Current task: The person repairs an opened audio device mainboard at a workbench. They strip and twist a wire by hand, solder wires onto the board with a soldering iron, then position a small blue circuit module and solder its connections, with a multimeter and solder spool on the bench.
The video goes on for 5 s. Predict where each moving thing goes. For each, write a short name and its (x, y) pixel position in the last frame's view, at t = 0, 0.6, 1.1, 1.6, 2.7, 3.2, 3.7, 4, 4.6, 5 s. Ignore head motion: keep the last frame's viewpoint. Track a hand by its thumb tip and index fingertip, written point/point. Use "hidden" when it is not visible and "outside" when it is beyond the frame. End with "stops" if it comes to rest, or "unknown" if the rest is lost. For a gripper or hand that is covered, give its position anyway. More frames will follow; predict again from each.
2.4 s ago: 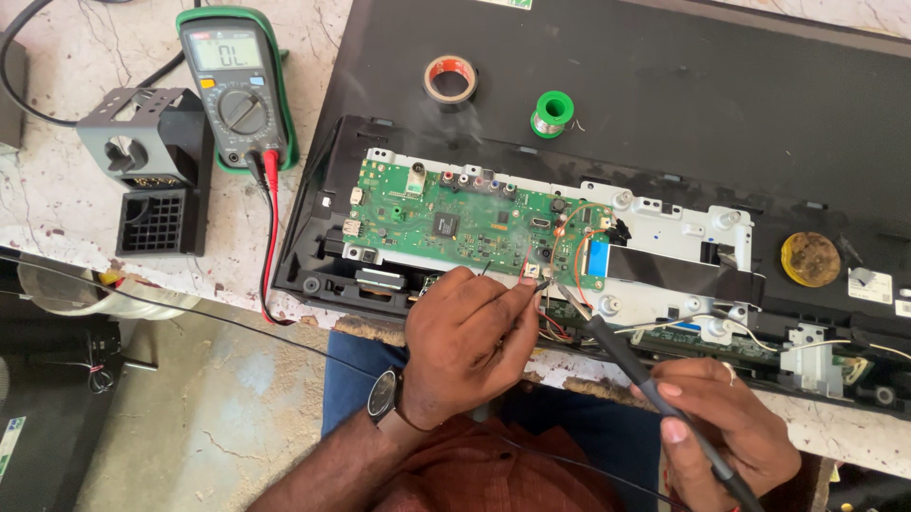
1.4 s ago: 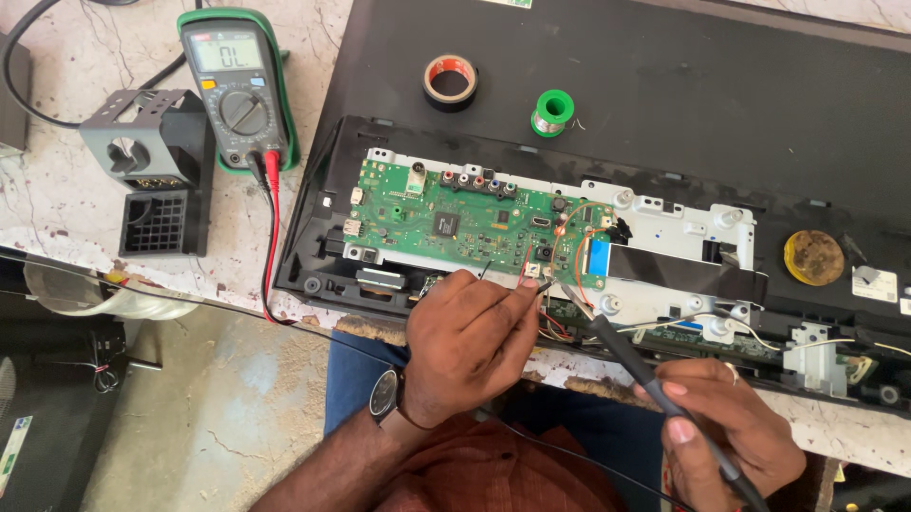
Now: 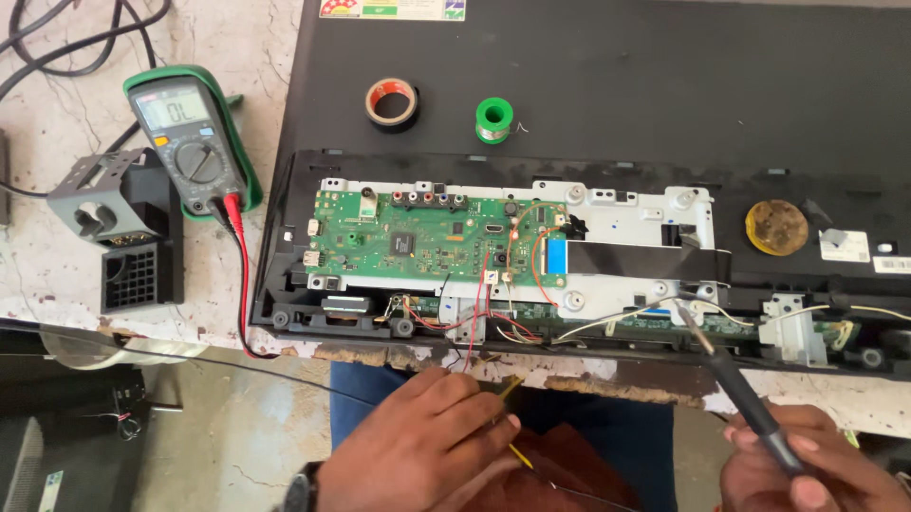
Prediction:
black and grey soldering iron: (743, 398) (861, 458) (755, 411) (689, 414) (840, 363) (782, 371) (771, 360) (761, 351) (752, 354) (760, 381)
green solder wire spool: (494, 119) (492, 132) (596, 452) (592, 456) hidden hidden hidden (610, 320) (603, 332) (598, 341)
thin yellow wire: (518, 454) (542, 405) stops
left hand: (508, 473)/(510, 425) (490, 150)/(516, 102) (598, 472)/(626, 420) (588, 485)/(623, 427) (611, 365)/(608, 346) (616, 337)/(596, 332) (615, 338)/(601, 328) (617, 326)/(606, 320) (623, 331)/(618, 322) (621, 340)/(610, 333)
right hand: (799, 461)/(790, 419) outside outside/(752, 479) (628, 472)/(688, 474) outside/(905, 415) (858, 409)/(849, 382) (833, 388)/(826, 362) (814, 375)/(810, 350) (795, 375)/(792, 353) (799, 393)/(808, 379)

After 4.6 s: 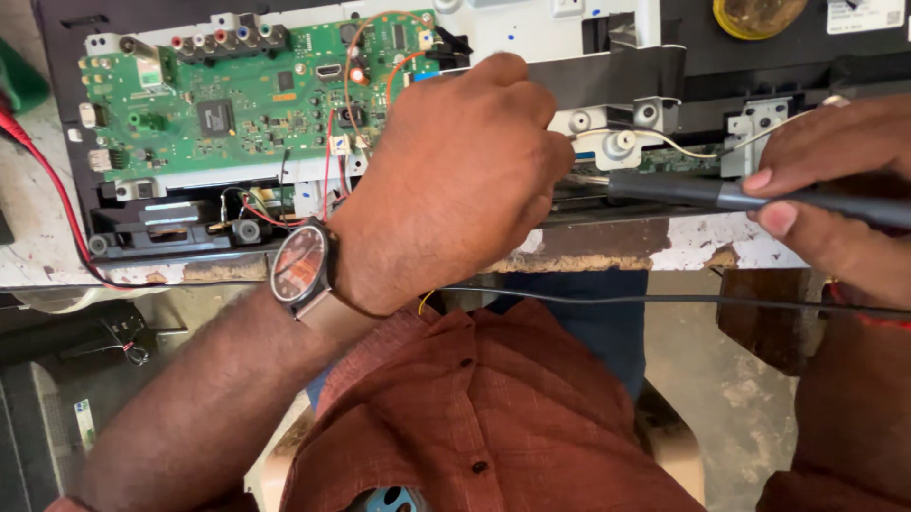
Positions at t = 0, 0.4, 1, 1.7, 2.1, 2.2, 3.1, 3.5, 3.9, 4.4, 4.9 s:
black and grey soldering iron: (715, 193) (712, 229) (703, 213) (724, 223) (762, 207) (766, 201) (746, 183) (733, 255) (739, 215) stops
green solder wire spool: (501, 197) (493, 210) (494, 208) (495, 207) (500, 204) (513, 212) hidden hidden hidden hidden hidden
left hand: (536, 191)/(527, 180) (522, 204)/(506, 197) (521, 202)/(505, 198) (517, 188)/(501, 176) (508, 202)/(504, 168) (516, 209)/(520, 173) (559, 132)/(568, 126) (550, 135)/(556, 129) (565, 115)/(576, 102) (571, 106)/(573, 107) (581, 100)/(585, 101)
right hand: (766, 211)/(765, 183) (762, 236)/(774, 217) (744, 217)/(760, 198) (770, 246)/(782, 227) (827, 236)/(837, 216) (840, 227)/(846, 211) (800, 194)/(805, 183) (779, 275)/(794, 257) (792, 236)/(804, 235) (799, 215)/(811, 222) (797, 225)/(806, 223)

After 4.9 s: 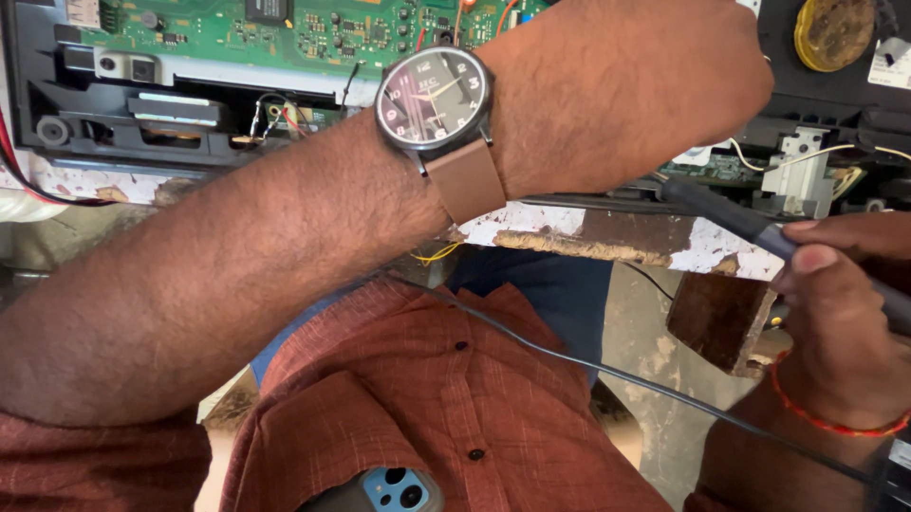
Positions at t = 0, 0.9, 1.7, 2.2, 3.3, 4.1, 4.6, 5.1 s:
black and grey soldering iron: (754, 229) (752, 228) (746, 232) (745, 235) (742, 241) (785, 226) (698, 304) (715, 277)
green solder wire spool: hidden hidden hidden hidden (655, 132) (530, 221) (577, 367) (590, 359)
left hand: (670, 88)/(675, 89) (688, 95)/(694, 93) (710, 93)/(721, 86) (722, 90)/(736, 80) (696, 104)/(715, 83) (538, 229)/(552, 195) (623, 380)/(609, 349) (631, 379)/(609, 346)
right hand: (812, 244)/(808, 245) (814, 250)/(807, 257) (802, 253)/(798, 256) (804, 257)/(797, 259) (797, 259)/(795, 261) (870, 278)/(851, 259) (636, 387)/(705, 367) (671, 328)/(701, 329)

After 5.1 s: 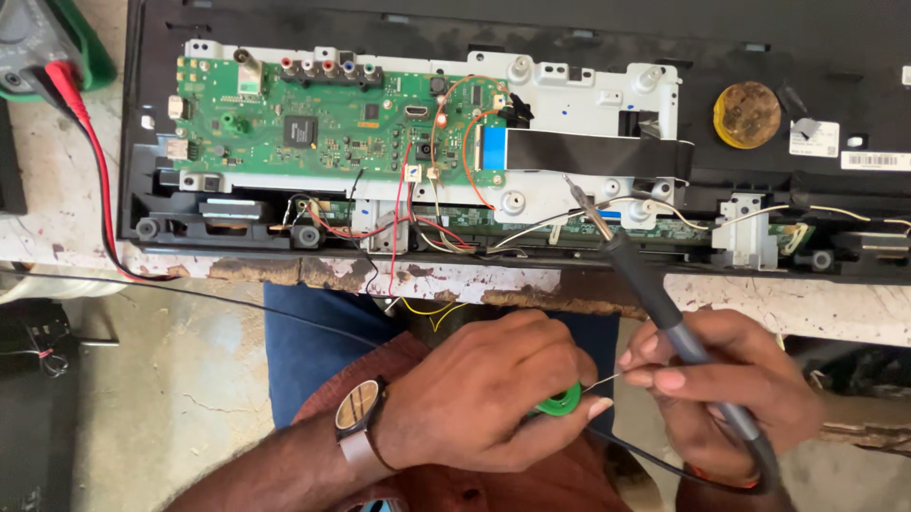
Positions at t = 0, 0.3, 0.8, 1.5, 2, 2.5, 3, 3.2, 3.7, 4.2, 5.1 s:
black and grey soldering iron: (672, 324) (671, 312) (787, 244) (718, 262) (706, 262) (700, 260) (701, 260) (702, 261) (702, 260) (710, 263) (768, 225)
green solder wire spool: (558, 400) (533, 377) (541, 299) (536, 252) (540, 247) (543, 246) (547, 244) (548, 244) (546, 245) (533, 250) outside
left hand: (595, 417)/(573, 387) (580, 373)/(555, 359) (552, 287)/(544, 272) (555, 246)/(539, 237) (557, 240)/(540, 235) (558, 239)/(542, 233) (561, 240)/(548, 230) (562, 242)/(549, 229) (562, 240)/(548, 230) (561, 232)/(547, 233) outside
right hand: (642, 374)/(661, 372) (665, 368)/(671, 348) (851, 286)/(842, 253) (763, 276)/(760, 254) (748, 272)/(742, 251) (737, 271)/(735, 251) (738, 279)/(737, 255) (740, 278)/(736, 256) (740, 281)/(735, 257) (758, 281)/(748, 259) (836, 264)/(821, 252)

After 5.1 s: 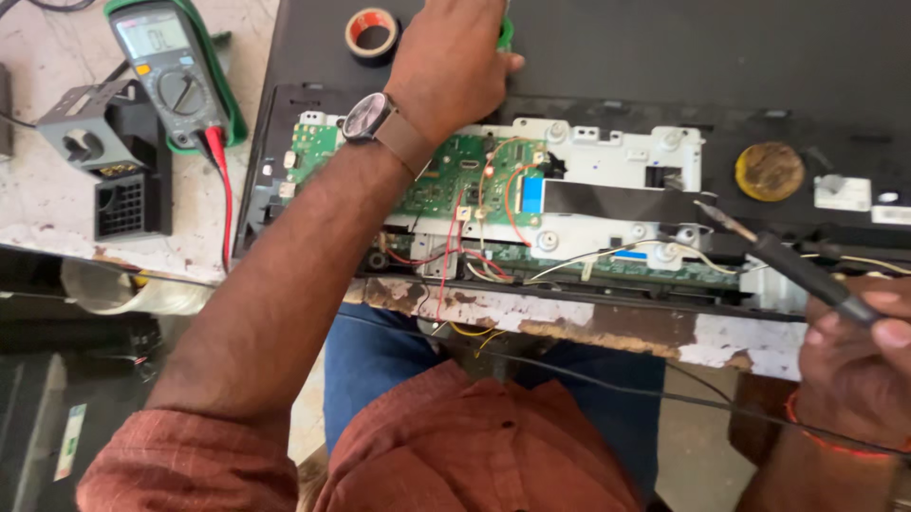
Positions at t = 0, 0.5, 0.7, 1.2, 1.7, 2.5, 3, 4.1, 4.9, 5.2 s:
black and grey soldering iron: (811, 277) (799, 373) (794, 411) (800, 456) (800, 458) (613, 400) (674, 387) (800, 315) (755, 334) (722, 300)
green solder wire spool: (504, 33) (494, 60) (494, 60) (494, 60) (494, 60) (494, 60) (494, 60) hidden hidden hidden
thin yellow wire: (477, 333) (477, 333) (477, 333) (475, 333) (486, 334) (522, 391) (590, 411) hidden hidden hidden
left hand: (526, 58)/(509, 7) (476, 383)/(501, 352) (485, 388)/(486, 371) (484, 389)/(499, 368) (510, 394)/(495, 388) (545, 340)/(525, 350) (555, 418)/(599, 396) (586, 281)/(575, 275) (589, 279)/(575, 273) (593, 275)/(578, 271)
right hand: (889, 320)/(870, 306) (818, 384)/(796, 367) (801, 438)/(783, 415) outside/(799, 486) (851, 508)/(799, 484) (565, 439)/(602, 442) (603, 427)/(654, 430) (871, 433)/(816, 373) (800, 361)/(796, 336) (769, 318)/(763, 299)

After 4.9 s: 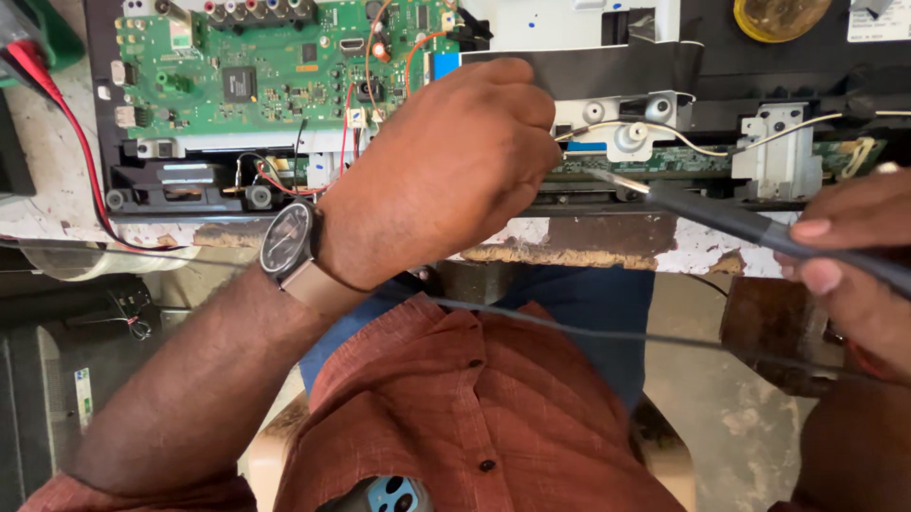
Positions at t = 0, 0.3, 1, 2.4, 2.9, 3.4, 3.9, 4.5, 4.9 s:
black and grey soldering iron: (752, 228) (713, 190) (710, 182) (720, 166) (723, 169) (719, 169) (740, 175) (838, 151) (842, 140)
left hand: (531, 186)/(512, 181) (538, 181)/(518, 177) (540, 179)/(531, 173) (539, 177)/(542, 169) (548, 176)/(549, 171) (543, 175)/(547, 171) (544, 178)/(545, 174) (530, 190)/(529, 183) (530, 190)/(529, 183)
right hand: (805, 256)/(803, 225) (771, 205)/(763, 183) (761, 205)/(761, 177) (783, 181)/(778, 156) (773, 177)/(752, 141) (779, 184)/(765, 155) (795, 185)/(784, 166) outside outside/(909, 173)

